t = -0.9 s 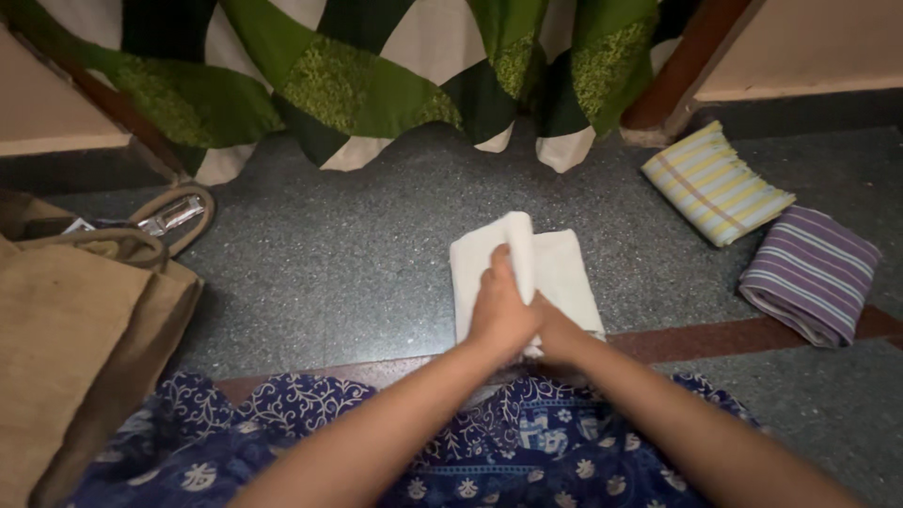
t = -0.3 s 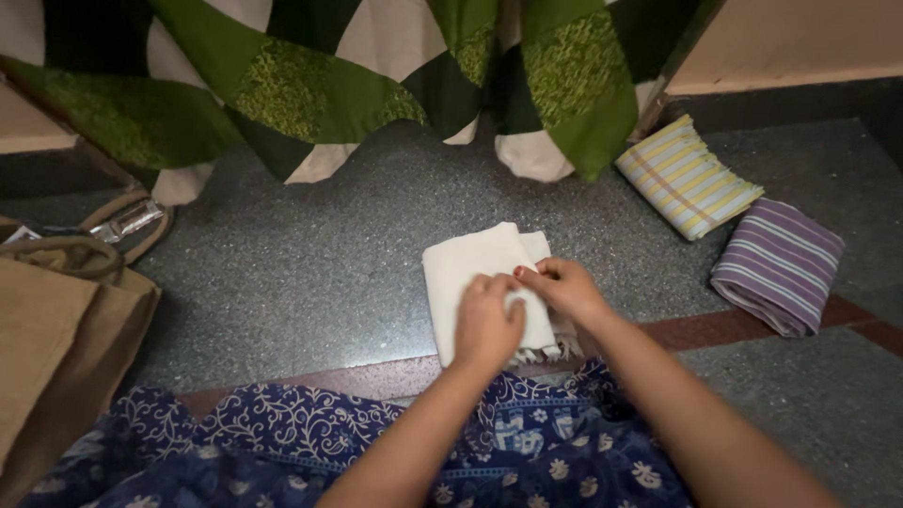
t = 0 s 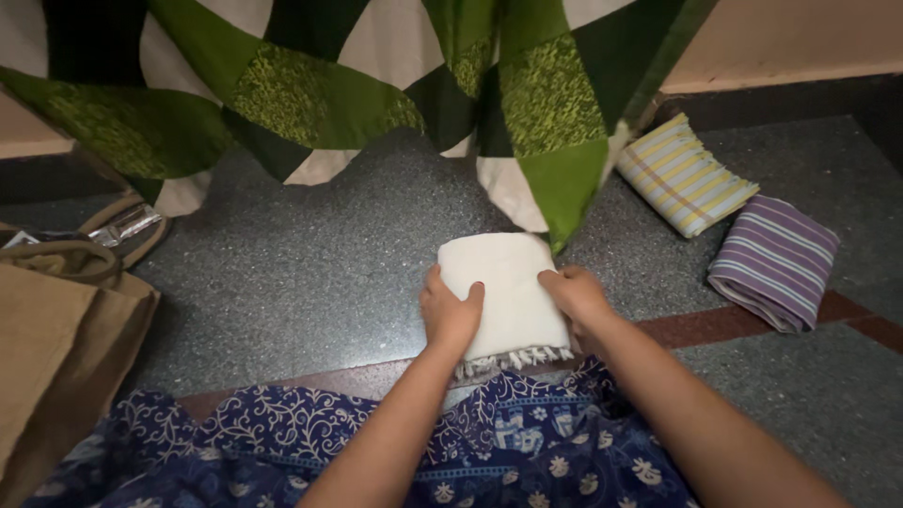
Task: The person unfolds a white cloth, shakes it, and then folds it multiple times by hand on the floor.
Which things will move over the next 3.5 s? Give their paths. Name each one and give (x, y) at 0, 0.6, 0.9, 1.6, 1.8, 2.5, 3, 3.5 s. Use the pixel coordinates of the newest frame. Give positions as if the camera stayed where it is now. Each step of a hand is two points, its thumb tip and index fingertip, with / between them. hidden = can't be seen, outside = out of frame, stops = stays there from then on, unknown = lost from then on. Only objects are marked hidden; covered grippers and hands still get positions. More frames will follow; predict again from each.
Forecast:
white fringed cloth: (502, 301) (497, 299) (491, 301) (492, 304) (492, 307) (488, 313) (481, 323) (484, 333)
left hand: (482, 287)/(434, 262) (503, 304)/(445, 256) (516, 317)/(512, 266) (529, 316)/(522, 266) (526, 315)/(518, 266) (504, 302)/(493, 261) (498, 313)/(482, 270) (467, 340)/(429, 313)
right hand: (542, 277)/(543, 281) (537, 271)/(548, 270) (529, 274)/(545, 254) (531, 260)/(544, 260) (530, 265)/(544, 250) (509, 284)/(529, 244) (504, 299)/(517, 257) (503, 327)/(541, 317)

